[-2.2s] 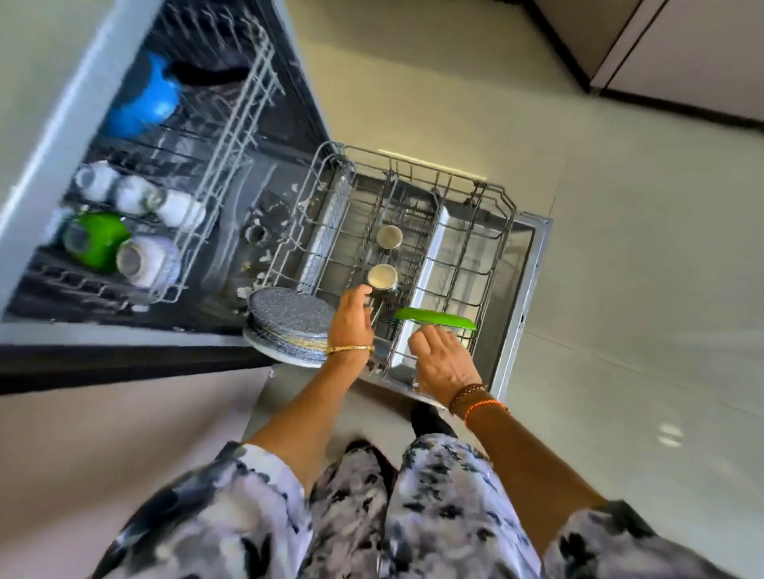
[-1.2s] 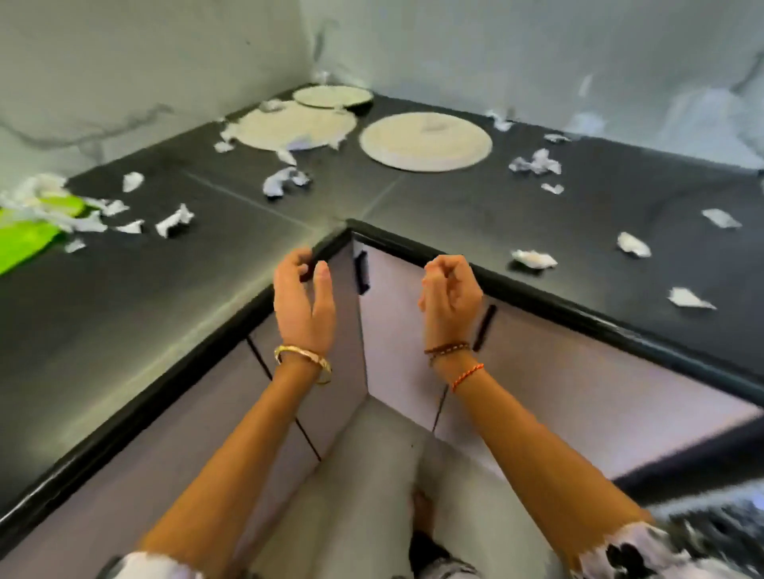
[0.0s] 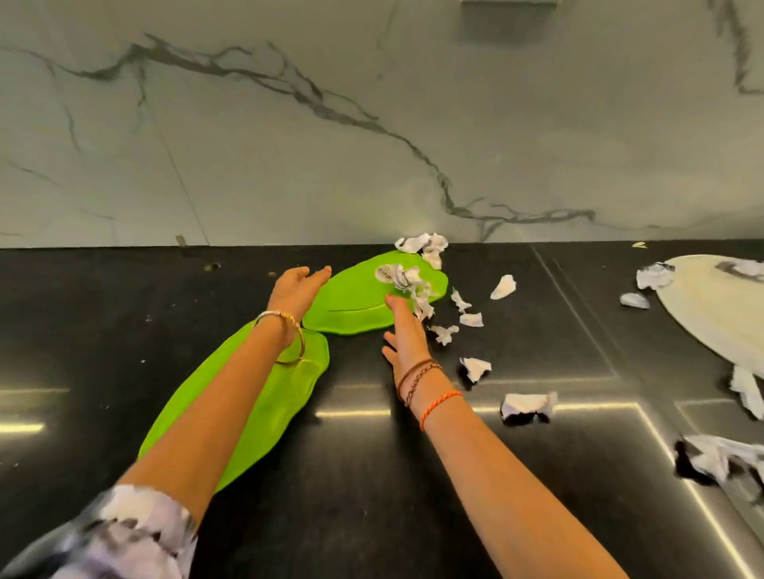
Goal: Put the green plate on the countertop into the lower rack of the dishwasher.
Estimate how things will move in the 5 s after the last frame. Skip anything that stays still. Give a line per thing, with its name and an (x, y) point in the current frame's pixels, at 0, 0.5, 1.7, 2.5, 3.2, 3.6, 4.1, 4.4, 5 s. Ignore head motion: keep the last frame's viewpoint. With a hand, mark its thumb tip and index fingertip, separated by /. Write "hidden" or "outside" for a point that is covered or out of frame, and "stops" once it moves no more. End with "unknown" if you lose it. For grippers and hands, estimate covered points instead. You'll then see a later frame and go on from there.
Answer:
green leaf-shaped plate: (370, 294) (369, 287) (527, 230) hidden hidden hidden hidden hidden hidden
left hand: (327, 267)/(309, 269) (332, 252)/(313, 274) (465, 192)/(479, 194) unknown
right hand: (375, 285)/(388, 301) (399, 287)/(401, 295) (616, 254)/(552, 257) unknown

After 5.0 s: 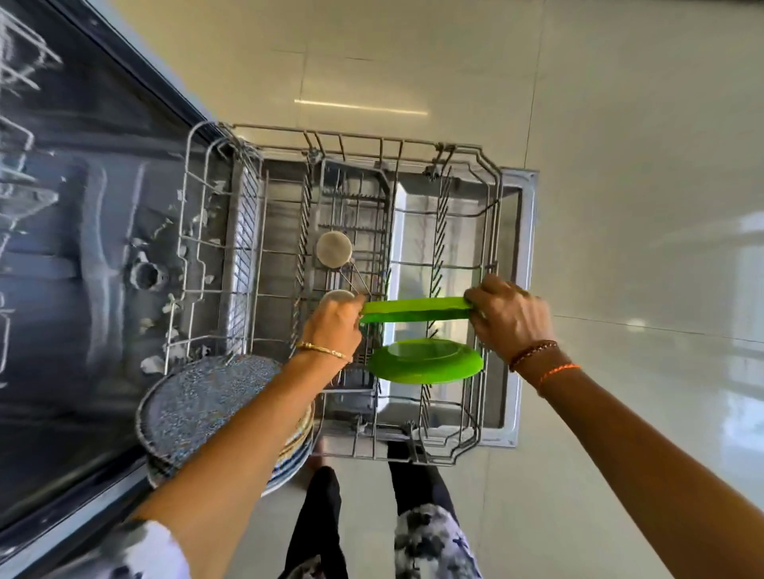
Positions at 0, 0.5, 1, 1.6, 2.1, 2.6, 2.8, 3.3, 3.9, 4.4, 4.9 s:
green leaf-shaped plate: (417, 310) (420, 326) (409, 337) (396, 338) (409, 344) stops
left hand: (353, 311)/(362, 295) (375, 326)/(374, 316) (365, 356)/(382, 321) (338, 391)/(356, 373) outside unknown
right hand: (476, 323)/(474, 315) (475, 319)/(465, 315) (468, 338)/(456, 332) (450, 383)/(442, 365) outside unknown

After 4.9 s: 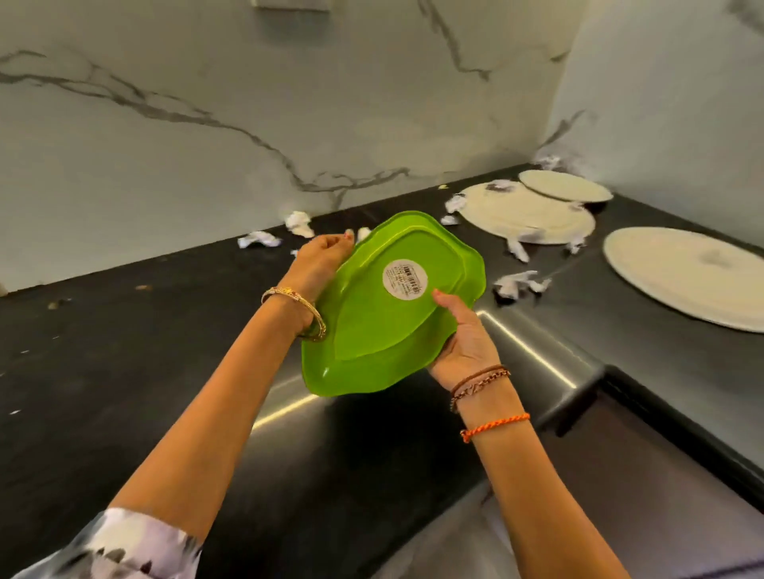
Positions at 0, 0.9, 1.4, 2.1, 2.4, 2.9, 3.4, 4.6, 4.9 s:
green leaf-shaped plate: (392, 303) outside hidden hidden hidden hidden hidden hidden hidden
left hand: (357, 229)/(357, 240) outside unknown

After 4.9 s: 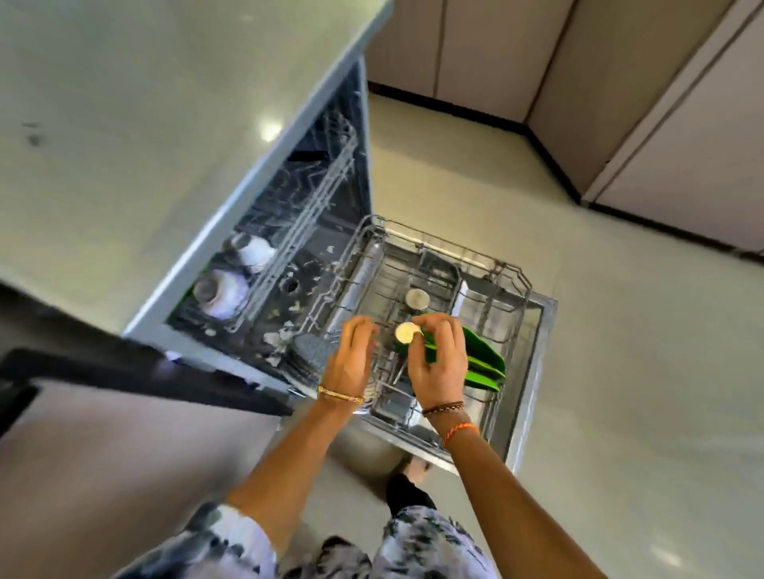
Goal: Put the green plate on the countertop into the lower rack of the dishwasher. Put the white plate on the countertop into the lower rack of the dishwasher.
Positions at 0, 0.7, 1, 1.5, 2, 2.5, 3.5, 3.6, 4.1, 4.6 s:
left hand: (373, 337)/(372, 322) outside unknown

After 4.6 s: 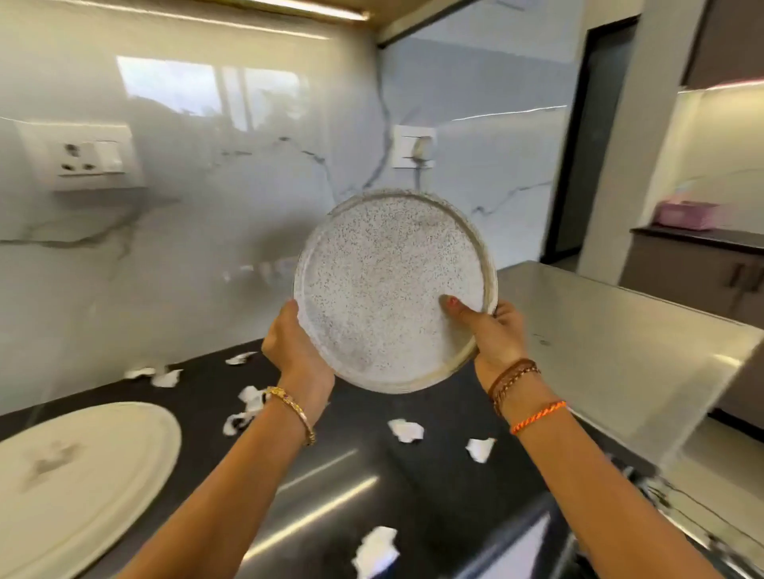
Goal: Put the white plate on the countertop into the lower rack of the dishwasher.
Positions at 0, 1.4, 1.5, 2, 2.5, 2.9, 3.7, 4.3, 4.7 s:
small speckled white plate: (395, 290) outside (759, 571) (665, 562) outside outside outside hidden hidden
left hand: (306, 304)/(309, 307) (716, 518)/(713, 512) (685, 532)/(684, 530) outside/(622, 575) (616, 571)/(607, 572) (636, 573)/(627, 573) (729, 542)/(730, 554) outside outside
right hand: (440, 301)/(452, 291) outside outside/(763, 558) (694, 575)/(673, 564) outside outside outside (749, 513)/(746, 524) (519, 540)/(527, 573)

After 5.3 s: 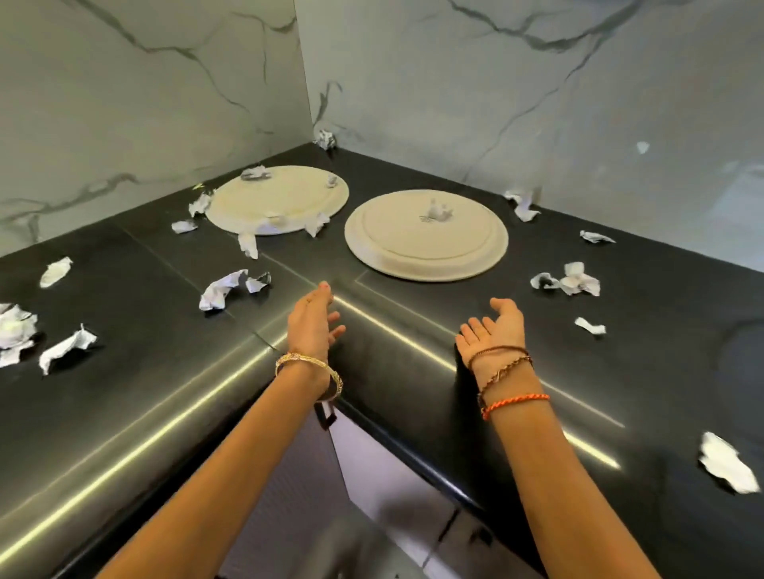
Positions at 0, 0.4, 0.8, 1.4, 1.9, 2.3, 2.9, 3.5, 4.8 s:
large white plate: (426, 234) (426, 234) (419, 235) (421, 230) (418, 228) (427, 203) (449, 185) (565, 219) hidden
left hand: (322, 281)/(330, 287) (350, 196)/(354, 208) (373, 199)/(353, 206) (349, 191)/(352, 194) (354, 205)/(362, 192) (352, 175)/(355, 158) (363, 165)/(366, 143) (458, 186)/(475, 174) unknown
right hand: (483, 297)/(472, 309) (471, 260)/(498, 269) (475, 251)/(471, 252) (490, 245)/(498, 252) (491, 247)/(487, 247) (500, 241)/(502, 248) (549, 225)/(537, 223) (745, 303)/(704, 294) unknown

